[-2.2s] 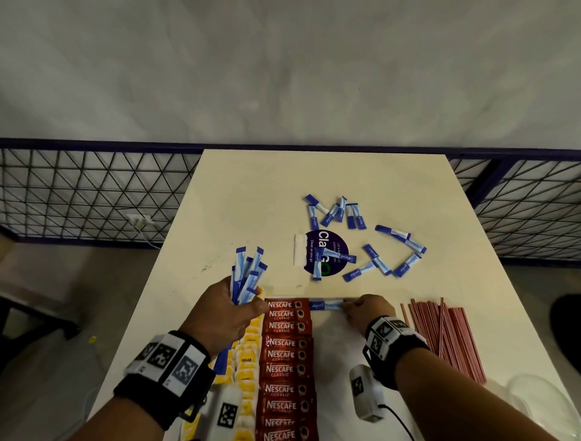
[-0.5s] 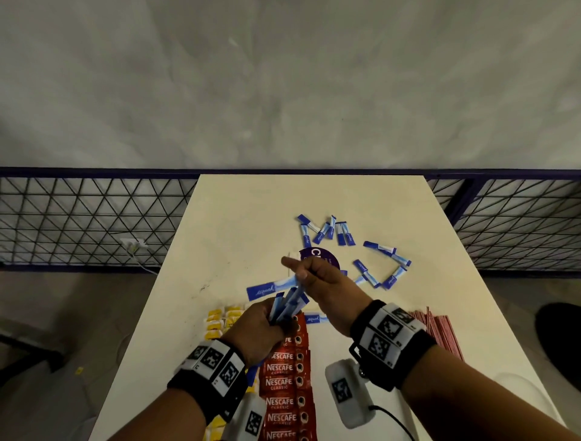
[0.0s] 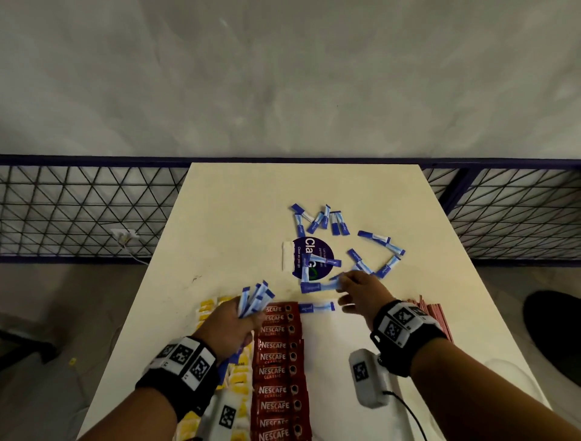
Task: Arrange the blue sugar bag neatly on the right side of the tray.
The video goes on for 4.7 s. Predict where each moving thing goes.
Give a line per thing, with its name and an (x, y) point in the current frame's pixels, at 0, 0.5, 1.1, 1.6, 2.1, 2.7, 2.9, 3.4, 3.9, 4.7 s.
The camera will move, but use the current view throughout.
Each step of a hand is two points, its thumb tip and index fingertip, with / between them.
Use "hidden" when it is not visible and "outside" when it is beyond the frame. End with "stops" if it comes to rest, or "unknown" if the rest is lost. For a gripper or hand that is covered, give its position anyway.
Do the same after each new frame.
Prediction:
blue sugar sachet: (320, 286) (319, 319) stops
blue sugar sachet: hidden hidden hidden (281, 294) (307, 291) (322, 332) (320, 326) stops
blue sugar sachet: hidden hidden hidden hidden hidden hidden hidden hidden (279, 306) (309, 295)
bunch of blue sugar sachets: (254, 301) (245, 309) (245, 310) (267, 305) (271, 281) (245, 303) (239, 306) (239, 305) (269, 311) (278, 294)
left hand: (263, 311)/(262, 316) (253, 319)/(255, 321) (252, 319)/(254, 322) (276, 316)/(275, 322) (285, 289)/(277, 307) (256, 313)/(248, 324) (249, 314)/(243, 325) (250, 313)/(243, 323) (282, 321)/(274, 330) (291, 294)/(293, 296)
right hand: (341, 279)/(337, 284) (333, 314)/(337, 318) (329, 310)/(341, 322) (293, 278)/(292, 283) (324, 281)/(321, 287) (337, 326)/(337, 338) (333, 319)/(337, 331) (333, 318)/(342, 331) (290, 296)/(292, 299) (331, 284)/(326, 292)

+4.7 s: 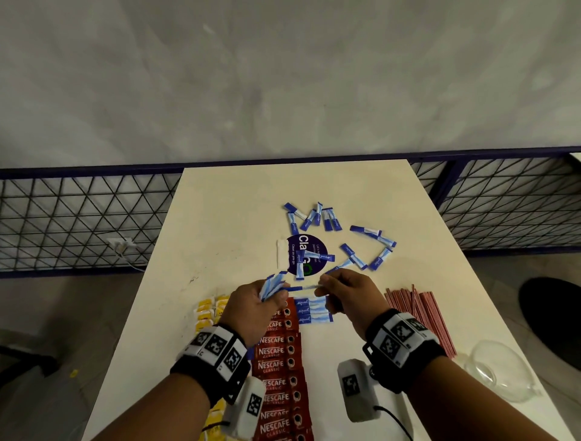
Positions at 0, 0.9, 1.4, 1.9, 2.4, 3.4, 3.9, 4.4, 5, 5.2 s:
blue sugar sachet: (302, 287) (317, 332) (316, 327) stops
blue sugar sachet: hidden hidden hidden hidden (280, 300) (327, 341) (318, 336) stops
blue sugar sachet: hidden hidden hidden hidden hidden hidden hidden hidden (299, 310) (314, 295)
bunch of blue sugar sachets: (271, 288) (248, 294) (239, 299) (239, 300) (270, 306) (223, 307) (224, 318) (228, 320) (292, 318) (284, 326)
left hand: (284, 287)/(287, 289) (261, 299)/(263, 295) (250, 303)/(253, 301) (250, 305)/(253, 303) (286, 317)/(286, 322) (236, 306)/(236, 324) (236, 318)/(241, 324) (239, 321)/(244, 328) (312, 321)/(306, 332) (301, 328)/(295, 338)
right hand: (322, 275)/(318, 283) (334, 332)/(338, 338) (331, 322)/(337, 333) (330, 321)/(336, 331) (291, 283)/(290, 289) (344, 339)/(343, 346) (331, 329)/(337, 338) (329, 328)/(340, 342) (296, 290)/(293, 293) (325, 266)/(323, 272)

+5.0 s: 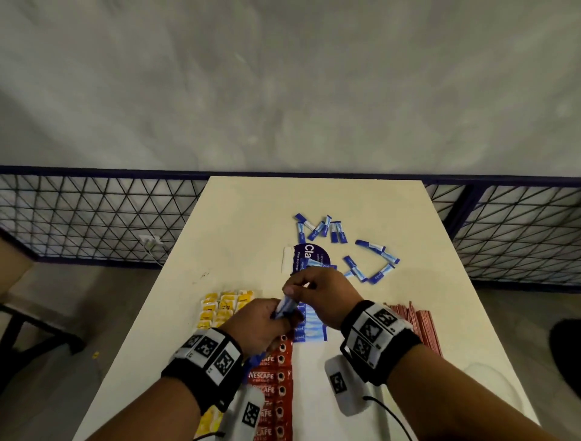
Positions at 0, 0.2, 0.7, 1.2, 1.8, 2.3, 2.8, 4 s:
blue sugar sachet: (286, 304) (300, 292) (300, 299) (313, 352) (311, 347) stops
blue sugar sachet: hidden hidden hidden hidden hidden hidden (265, 301) (319, 364)
bunch of blue sugar sachets: (281, 312) (274, 319) (267, 291) (187, 316) (188, 325) (180, 323) (235, 355) (170, 354)
left hand: (299, 317)/(292, 326) (289, 322)/(283, 332) (278, 291)/(275, 309) (197, 319)/(189, 327) (194, 329)/(189, 342) (189, 324)/(185, 339) (282, 308)/(277, 322) (192, 347)/(186, 359)
right hand: (286, 286)/(284, 289) (315, 268)/(312, 273) (315, 292)/(316, 298) (331, 346)/(331, 352) (325, 340)/(335, 351) (322, 337)/(335, 353) (270, 286)/(267, 291) (337, 359)/(337, 364)

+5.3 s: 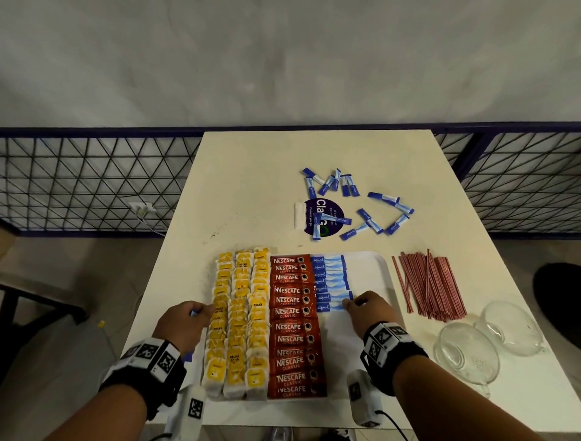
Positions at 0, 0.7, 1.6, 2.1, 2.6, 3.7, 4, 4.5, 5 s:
blue sugar sachet: hidden hidden hidden (286, 283) (322, 261) (334, 312) (335, 312) hidden hidden
blue sugar sachet: hidden hidden hidden hidden hidden hidden hidden (270, 324) (296, 301)
bunch of blue sugar sachets: (193, 314) (194, 317) (210, 310) (277, 324) (272, 327) hidden hidden (266, 336) (293, 315)
left hand: (212, 304)/(209, 314) (212, 307)/(210, 317) (230, 298)/(232, 310) (277, 238)/(308, 269) (312, 270)/(319, 279) (215, 302)/(214, 312) (216, 281)/(223, 302) (260, 230)/(296, 247) (292, 213)/(319, 225)
right hand: (347, 298)/(355, 304) (347, 296)/(353, 300) (321, 293)/(323, 293) (289, 271)/(294, 276) (349, 253)/(347, 260) (349, 308)/(353, 319) (348, 293)/(356, 307) (277, 293)/(281, 285) (297, 274)/(300, 278)

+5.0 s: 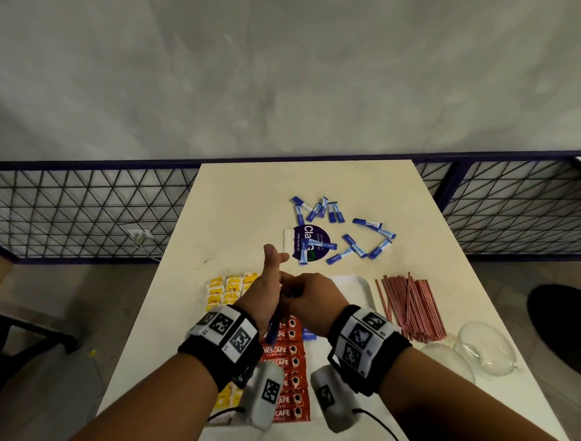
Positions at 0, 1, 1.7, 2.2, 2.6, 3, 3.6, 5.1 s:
blue sugar sachet: (275, 322) (306, 304) (322, 344) (314, 344) (312, 344) (321, 344) stops
left hand: (270, 241)/(298, 251) (284, 298)/(288, 301) (198, 340)/(195, 346) (197, 343)/(196, 350) (199, 343)/(196, 350) (202, 341)/(200, 348) (250, 284)/(259, 263) (207, 338)/(204, 351)
right hand: (278, 297)/(281, 301) (318, 298)/(320, 308) (337, 340)/(338, 349) (321, 330)/(316, 321) (315, 335)/(309, 326) (316, 321)/(313, 314) (252, 310)/(254, 321) (349, 357)/(350, 366)

